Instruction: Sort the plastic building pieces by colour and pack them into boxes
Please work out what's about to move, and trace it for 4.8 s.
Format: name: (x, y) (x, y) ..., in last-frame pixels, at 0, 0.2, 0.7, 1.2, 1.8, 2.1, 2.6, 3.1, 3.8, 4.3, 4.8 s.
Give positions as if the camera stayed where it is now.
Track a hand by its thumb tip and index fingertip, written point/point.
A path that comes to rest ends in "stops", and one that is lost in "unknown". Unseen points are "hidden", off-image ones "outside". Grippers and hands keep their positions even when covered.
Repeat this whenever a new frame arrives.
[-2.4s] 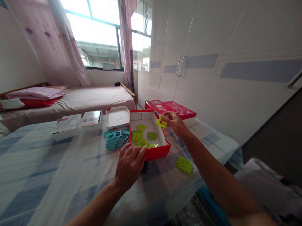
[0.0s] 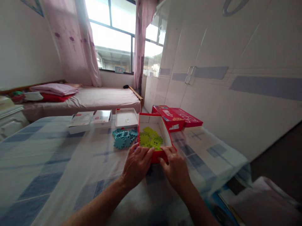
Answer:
red shoebox base: (154, 136) (158, 140) (211, 146) (223, 151) (220, 146) (219, 145) (217, 142) (210, 142) stops
white, teal and red shoebox lid: (126, 118) (126, 118) (126, 118) (126, 118) (126, 118) (126, 118) (126, 118) (126, 118) (126, 118) (127, 119) (144, 101)
left hand: (152, 157)/(156, 149) (149, 157)/(153, 144) (147, 153)/(148, 140) (146, 152)/(150, 142) (148, 155)/(152, 149) (149, 157)/(153, 152) (149, 157)/(153, 153) (144, 154)/(148, 147) (143, 152)/(144, 147) (141, 151)/(143, 147) (140, 151)/(143, 149)
right hand: (161, 158)/(161, 150) (161, 156)/(165, 151) (241, 177)/(244, 172) (245, 169)/(248, 165) (230, 161)/(235, 161) (230, 159)/(234, 158) (227, 156)/(230, 154) (175, 143)/(174, 136) (145, 136)/(143, 131) (139, 127)/(135, 124) (155, 116)/(157, 116)

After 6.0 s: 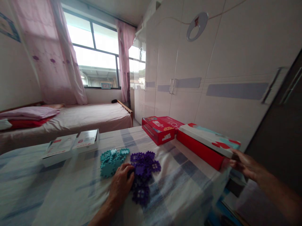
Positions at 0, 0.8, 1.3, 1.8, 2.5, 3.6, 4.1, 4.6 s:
small white tray box: (87, 144) (87, 144) (87, 144) (87, 144) hidden (125, 132) (149, 142) (161, 146)
white printed card cover: (86, 138) (86, 138) (86, 138) (86, 138) hidden (125, 129) (146, 138) (141, 147)
left hand: (133, 172)/(135, 169) (133, 173)/(135, 169) (131, 173)/(135, 169) (117, 155)/(117, 150) unknown

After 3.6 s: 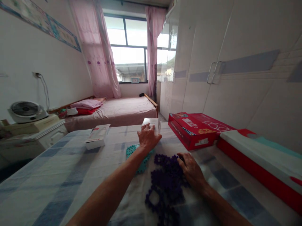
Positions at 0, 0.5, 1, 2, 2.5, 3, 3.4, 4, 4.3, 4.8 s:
small white tray box: (151, 130) (181, 151) (198, 161) (237, 183) stops
white printed card cover: (151, 126) (177, 144) (171, 158) (102, 180) stops
handful of purple building pieces: (168, 164) (168, 164) (168, 164) (168, 164) (167, 165) (170, 168) (231, 151) (232, 175) stops
left hand: (158, 134)/(154, 126) (185, 167)/(184, 147) (180, 192)/(175, 162) (156, 205)/(154, 173) outside/(163, 173) (169, 211)/(162, 173) (168, 201)/(162, 173) (162, 190)/(159, 171) (158, 188)/(157, 171) (156, 186)/(157, 171)
right hand: (178, 158)/(176, 155) (193, 150)/(186, 145) unknown

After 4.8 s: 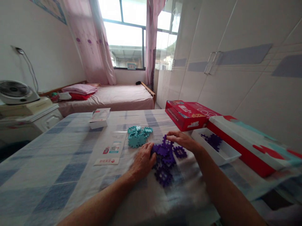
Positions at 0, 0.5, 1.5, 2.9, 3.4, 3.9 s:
handful of purple building pieces: (164, 150) (159, 150) (174, 136) (216, 145) (212, 142) (217, 149)
left hand: (155, 153)/(156, 144) (159, 155)/(159, 141) (151, 144)/(152, 140) stops
right hand: (166, 137)/(164, 140) (160, 157)/(156, 144) (170, 143)/(172, 136) (212, 145)/(208, 142) (212, 139)/(207, 135) (177, 175)/(173, 161)

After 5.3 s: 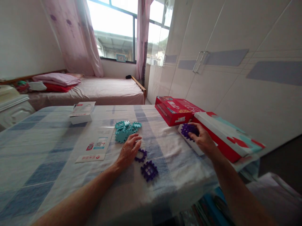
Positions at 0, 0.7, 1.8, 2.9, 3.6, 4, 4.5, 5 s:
pair of purple building pieces: (189, 131) (195, 137) (195, 137) hidden hidden hidden hidden hidden
pair of purple building pieces: (146, 164) (146, 164) (139, 155) (190, 129) (192, 131) stops
right hand: (188, 134)/(187, 126) (163, 155)/(159, 149) (138, 157)/(135, 150) (188, 133)/(185, 129) (193, 131)/(189, 127) (199, 129)/(194, 127) (200, 136)/(197, 136) (194, 132)/(191, 129)

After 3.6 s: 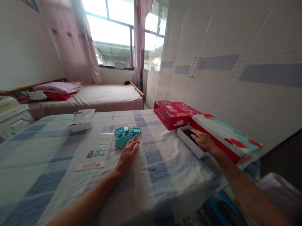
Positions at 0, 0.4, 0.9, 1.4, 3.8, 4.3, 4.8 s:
white printed card cover: (96, 153) (96, 153) (96, 153) (96, 153) (113, 151) (161, 152) (196, 136)
left hand: (137, 144)/(141, 143) (138, 144)/(141, 144) (138, 144)/(141, 144) (138, 144)/(141, 144) (105, 132)/(101, 137) (147, 137)/(147, 143) (148, 146)/(151, 153)
right hand: (191, 134)/(188, 130) (197, 132)/(192, 130) (199, 138)/(196, 138) (193, 135)/(190, 132) (146, 154)/(147, 131) (167, 173)/(169, 141) (193, 142)/(196, 130)

